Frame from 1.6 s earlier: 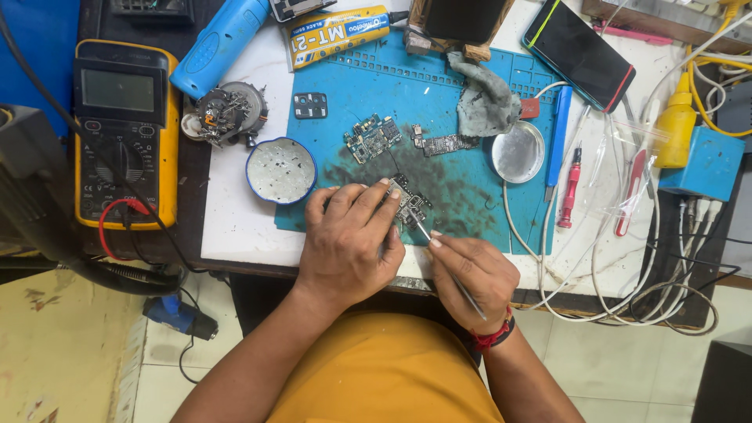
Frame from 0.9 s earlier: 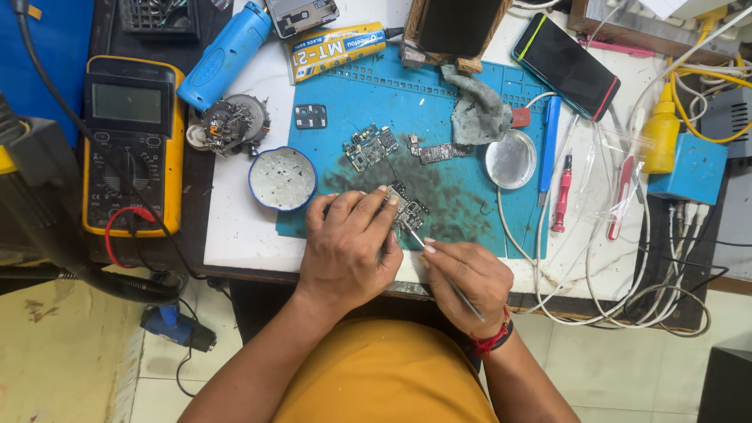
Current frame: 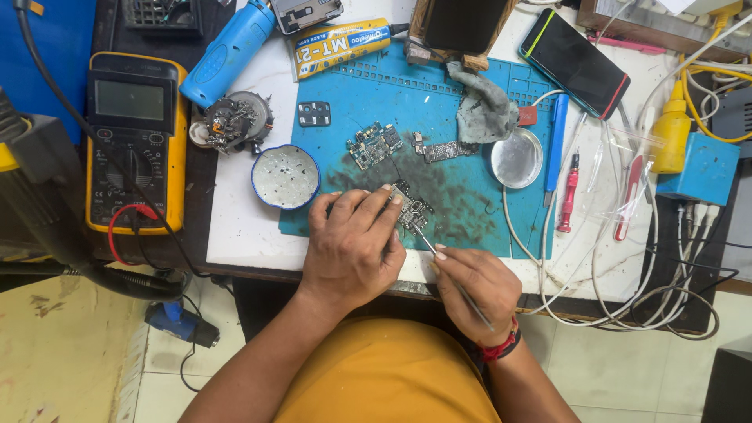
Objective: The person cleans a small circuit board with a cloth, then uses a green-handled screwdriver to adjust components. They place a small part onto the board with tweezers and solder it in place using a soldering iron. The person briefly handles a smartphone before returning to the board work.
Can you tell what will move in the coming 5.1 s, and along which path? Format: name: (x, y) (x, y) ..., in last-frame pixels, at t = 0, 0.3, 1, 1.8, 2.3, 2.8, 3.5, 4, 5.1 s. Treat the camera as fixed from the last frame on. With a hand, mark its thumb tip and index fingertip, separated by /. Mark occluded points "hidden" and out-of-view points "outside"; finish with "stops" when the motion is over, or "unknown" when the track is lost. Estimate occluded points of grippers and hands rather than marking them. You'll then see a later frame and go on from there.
metal tweezers: (454, 277) (440, 285) (439, 280) (438, 313) (217, 374) (201, 337) (324, 208) (325, 210) (356, 220)
grey soldering iron: hidden hidden hidden hidden outside (443, 158) (525, 293) (531, 298) (475, 284)
left hand: (394, 231)/(397, 199) (392, 232)/(396, 200) (391, 231)/(396, 198) (397, 286)/(412, 259) (281, 343)/(263, 323) (219, 336)/(196, 317) (365, 215)/(360, 195) (364, 214)/(357, 195) (389, 218)/(379, 212)
right hand: (439, 265)/(440, 253) (431, 272)/(427, 260) (433, 275)/(422, 262) (412, 291)/(419, 284) (182, 51)/outside (441, 127)/(459, 126) (501, 265)/(506, 253) (503, 272)/(504, 261) (446, 257)/(456, 249)

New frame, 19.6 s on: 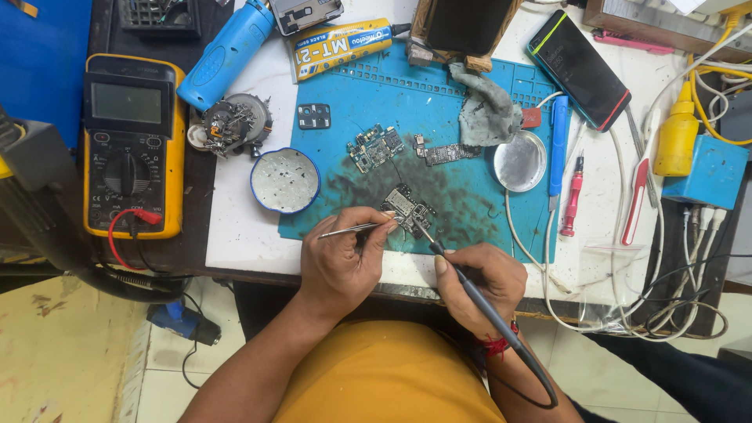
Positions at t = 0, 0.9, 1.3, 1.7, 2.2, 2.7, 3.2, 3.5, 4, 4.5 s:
metal tweezers: (358, 228) (356, 228) (357, 228) (356, 229) (356, 228) (357, 228) (357, 228) (357, 226) (334, 218) (356, 245)
grey soldering iron: (470, 289) (468, 289) (467, 288) (466, 289) (466, 288) (467, 290) (467, 290) (482, 287) (436, 267) (478, 286)
left hand: (392, 225)/(382, 221) (391, 225)/(381, 221) (391, 224)/(381, 220) (389, 225)/(380, 220) (389, 224)/(380, 220) (388, 224)/(378, 220) (389, 224)/(379, 220) (387, 223)/(377, 218) (372, 216)/(362, 206) (389, 236)/(379, 233)
right hand: (443, 257)/(452, 256) (441, 257)/(451, 254) (438, 257)/(448, 254) (437, 260)/(447, 257) (437, 260)/(446, 257) (437, 261)/(446, 258) (442, 263)/(450, 260) (449, 251)/(451, 233) (413, 243)/(429, 216) (443, 254)/(450, 249)

